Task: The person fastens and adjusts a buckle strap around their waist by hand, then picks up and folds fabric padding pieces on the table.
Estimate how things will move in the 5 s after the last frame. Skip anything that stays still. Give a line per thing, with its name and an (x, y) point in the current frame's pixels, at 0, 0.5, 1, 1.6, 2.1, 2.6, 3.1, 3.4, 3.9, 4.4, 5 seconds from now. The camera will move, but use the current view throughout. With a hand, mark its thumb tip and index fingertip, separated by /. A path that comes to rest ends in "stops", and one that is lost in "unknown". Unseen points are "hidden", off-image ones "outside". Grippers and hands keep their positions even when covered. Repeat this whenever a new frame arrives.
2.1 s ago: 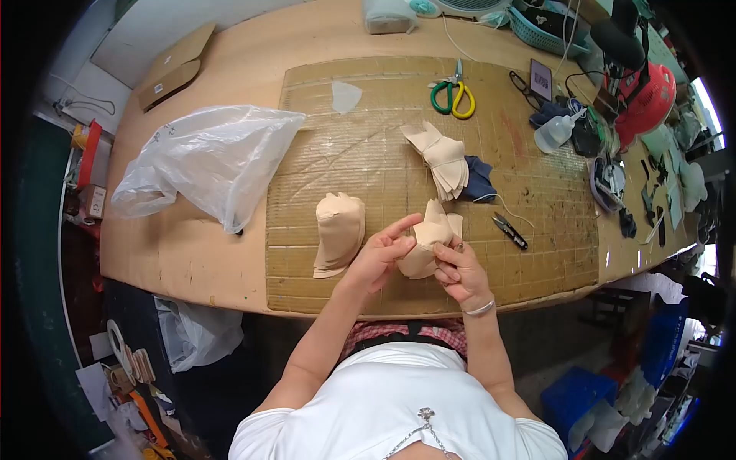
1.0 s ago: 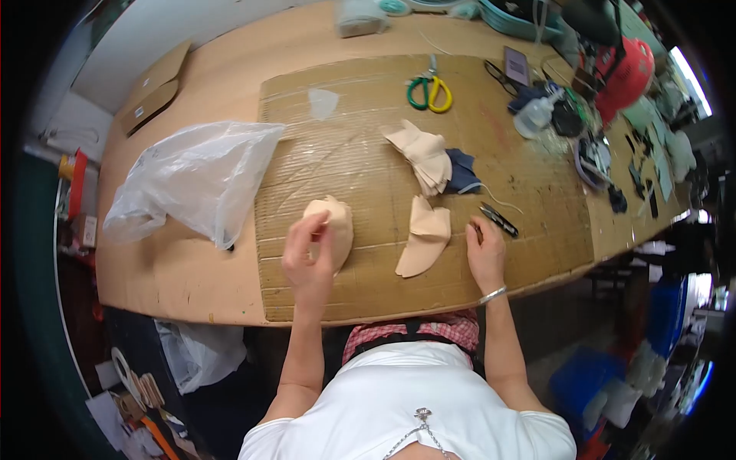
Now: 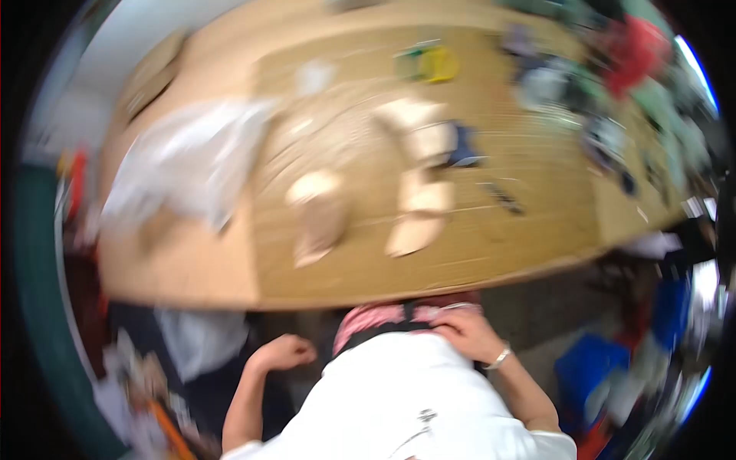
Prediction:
left hand: (314, 359)/(311, 359) (349, 406)/(350, 392) (343, 373)/(341, 357) (359, 372)/(349, 348) (372, 369)/(365, 344) (400, 378)/(394, 350) (400, 373)/(392, 350) (401, 369)/(390, 346) (399, 372)/(390, 348) (363, 348)/(365, 340) (379, 363)/(373, 345)
right hand: (440, 330)/(438, 326) (380, 339)/(376, 331) (374, 362)/(366, 344) (376, 364)/(367, 343) (417, 337)/(397, 331) (438, 337)/(450, 334) (454, 334)/(458, 332) (474, 360)/(475, 345) (488, 375)/(491, 371) (447, 353)/(458, 353) (439, 323)/(451, 328)

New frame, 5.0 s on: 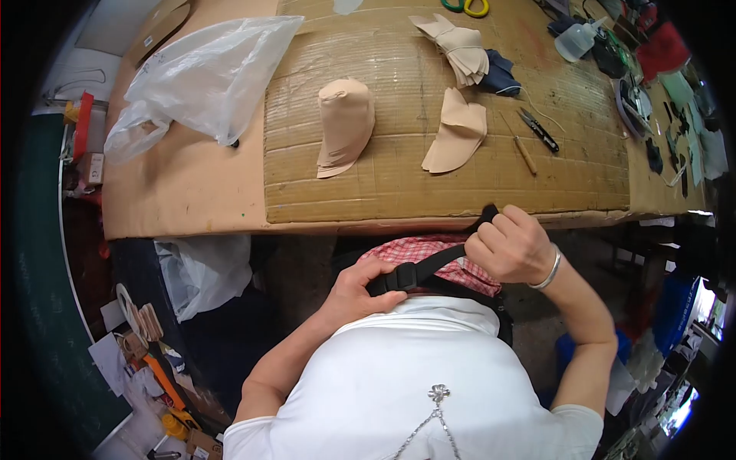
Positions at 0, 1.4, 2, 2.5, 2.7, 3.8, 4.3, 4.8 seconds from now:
left hand: (402, 295)/(396, 273) (414, 286)/(402, 264) (406, 285)/(405, 260) (416, 285)/(411, 253) (416, 281)/(409, 253) (432, 268)/(426, 239) (403, 270)/(404, 227) (411, 278)/(402, 246)
right hand: (479, 245)/(493, 251) (482, 288)/(486, 291) (450, 276)/(449, 283) (438, 247)/(423, 249) (440, 231)/(428, 250) (459, 262)/(447, 259) (421, 255)/(413, 253) (429, 236)/(421, 240)

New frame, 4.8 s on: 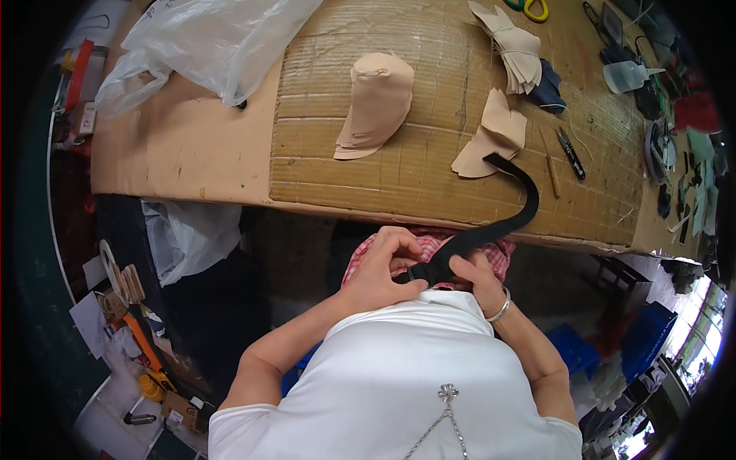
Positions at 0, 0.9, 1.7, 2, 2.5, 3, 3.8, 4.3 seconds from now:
left hand: (423, 286)/(419, 251) (421, 283)/(412, 254) (416, 282)/(411, 252) (415, 281)/(414, 254) (412, 275)/(409, 268) (451, 241)/(448, 240) (440, 247)/(435, 246) (388, 291)/(397, 258)
right hand: (451, 248)/(441, 248) (434, 252)/(428, 259) (433, 253)/(428, 260) (432, 252)/(429, 260) (434, 250)/(433, 257) (452, 245)/(440, 252) (456, 234)/(444, 251) (426, 238)/(422, 260)

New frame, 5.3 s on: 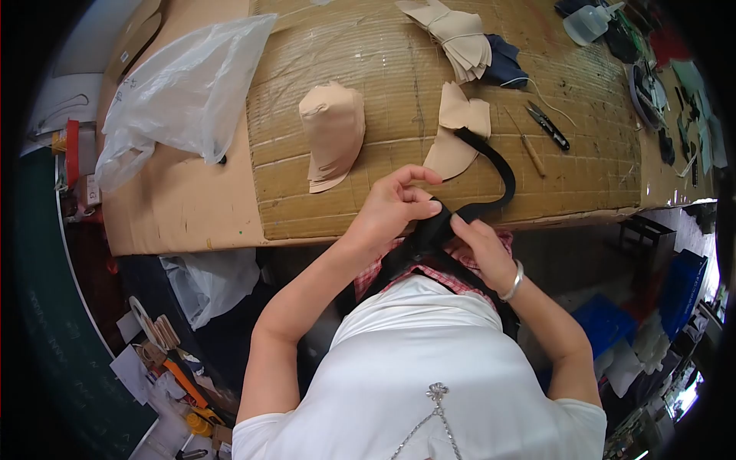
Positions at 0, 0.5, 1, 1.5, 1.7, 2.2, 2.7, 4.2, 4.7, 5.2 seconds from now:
left hand: (437, 208)/(436, 183) (424, 236)/(422, 212) (408, 247)/(406, 232) (383, 248)/(378, 234) (388, 234)/(383, 219) (383, 239)/(382, 226) (397, 225)/(394, 210) (429, 242)/(436, 231) (412, 272)/(415, 243) (413, 277)/(412, 246)
right hand: (450, 222)/(448, 236) (415, 279)/(419, 250) (412, 295)/(413, 259) (403, 290)/(407, 261) (409, 265)/(404, 257) (422, 245)/(422, 240) (434, 231)/(436, 226) (464, 214)/(460, 207) (462, 210)/(457, 203) (472, 212)/(465, 203)

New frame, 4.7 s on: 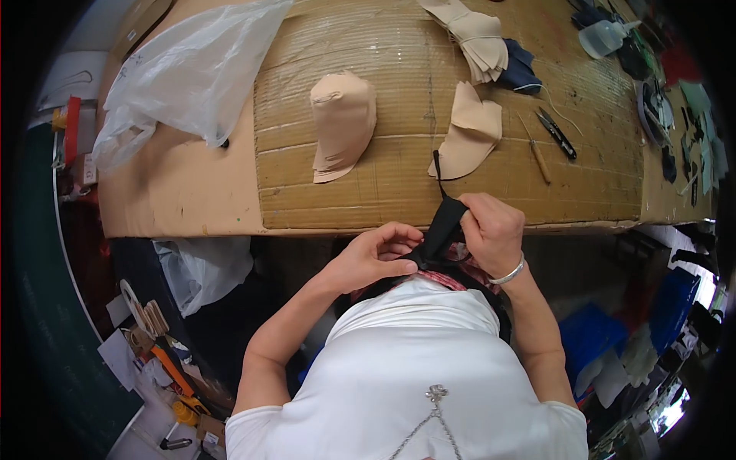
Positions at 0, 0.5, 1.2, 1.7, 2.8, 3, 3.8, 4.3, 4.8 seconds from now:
left hand: (415, 270)/(420, 241) (416, 275)/(416, 244) (437, 275)/(429, 248) (441, 274)/(432, 245) (436, 263)/(449, 248) (439, 272)/(452, 254) (439, 292)/(454, 259) (427, 286)/(434, 257) (418, 298)/(427, 265)
right hand: (469, 210)/(466, 203) (478, 213)/(473, 203) (477, 213)/(473, 205) (477, 212)/(474, 204) (555, 239)/(559, 237) (554, 243)/(556, 240) (559, 247)/(560, 241) (492, 303)/(496, 294) (488, 300)/(491, 291)

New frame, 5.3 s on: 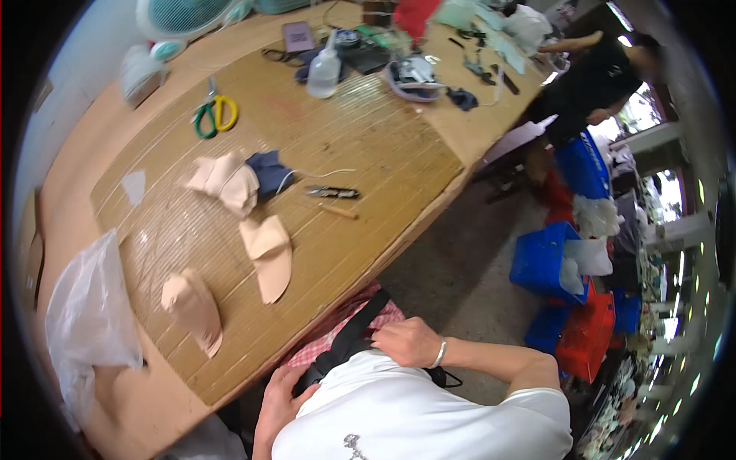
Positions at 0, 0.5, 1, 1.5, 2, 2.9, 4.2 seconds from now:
left hand: (319, 387)/(307, 366) (304, 397)/(289, 381) (301, 389)/(288, 372) (300, 377)/(296, 362) (298, 383)/(297, 357) (305, 378)/(291, 359) (304, 381)/(299, 371)
right hand: (379, 346)/(386, 342) (332, 345)/(337, 345) (321, 359)/(322, 356) (318, 369)/(317, 364) (315, 367)/(304, 355) (323, 382)/(297, 364) (318, 373)/(301, 359)

